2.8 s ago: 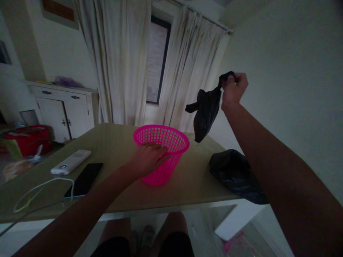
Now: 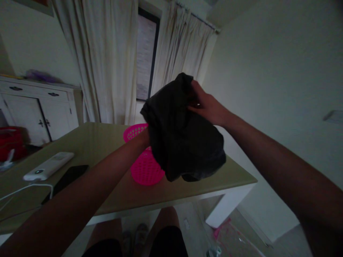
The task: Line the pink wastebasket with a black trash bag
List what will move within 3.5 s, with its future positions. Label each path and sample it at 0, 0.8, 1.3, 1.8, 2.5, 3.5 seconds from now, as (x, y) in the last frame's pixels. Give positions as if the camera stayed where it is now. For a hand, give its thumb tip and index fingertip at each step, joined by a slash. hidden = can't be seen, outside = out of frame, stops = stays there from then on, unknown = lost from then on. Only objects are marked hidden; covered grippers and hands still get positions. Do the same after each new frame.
open black trash bag: (182, 132) (149, 132) (168, 118) (155, 124) (150, 131) (151, 135)
right hand: (184, 108)/(183, 84) (172, 142)/(168, 115) (209, 100)/(205, 93) (175, 133)/(184, 101) (168, 149)/(163, 130) (174, 157)/(173, 145)

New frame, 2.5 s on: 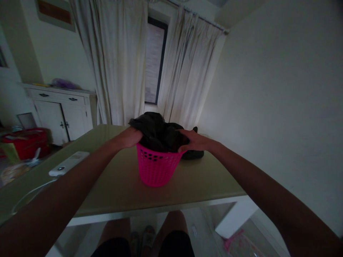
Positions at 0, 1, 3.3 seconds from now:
open black trash bag: (159, 133) (161, 138) (158, 156)
left hand: (150, 130)/(155, 131) (150, 145)/(152, 143) (158, 142)/(151, 146)
right hand: (177, 152)/(171, 133) (182, 160)/(181, 148) (170, 150)/(167, 149)

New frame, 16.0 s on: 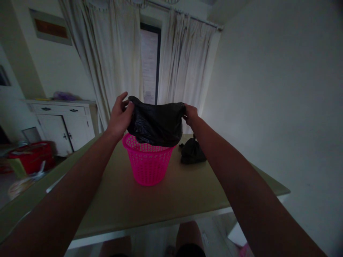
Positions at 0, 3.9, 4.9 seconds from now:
knotted black trash bag: (192, 151) hidden (147, 138)
open black trash bag: (156, 123) (229, 170) (229, 170)
left hand: (134, 100)/(129, 93) (106, 149)/(108, 145) (141, 129)/(138, 129)

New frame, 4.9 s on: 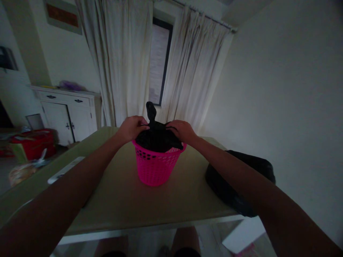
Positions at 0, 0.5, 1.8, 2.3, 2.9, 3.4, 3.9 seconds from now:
knotted black trash bag: (158, 138) (164, 140) (162, 143) (161, 142) (158, 141) (160, 139) (160, 136)
left hand: (149, 127)/(145, 127) (152, 134)/(150, 135) (154, 138)/(156, 134) (156, 140)/(148, 137) (151, 131)/(151, 131) (144, 129)/(142, 129) (134, 123)/(133, 122)
right hand: (167, 128)/(164, 129) (171, 123)/(168, 125) (168, 128)/(165, 128) (167, 130)/(165, 129) (168, 133)/(168, 131) (189, 124)/(186, 123) (193, 120)/(194, 124)

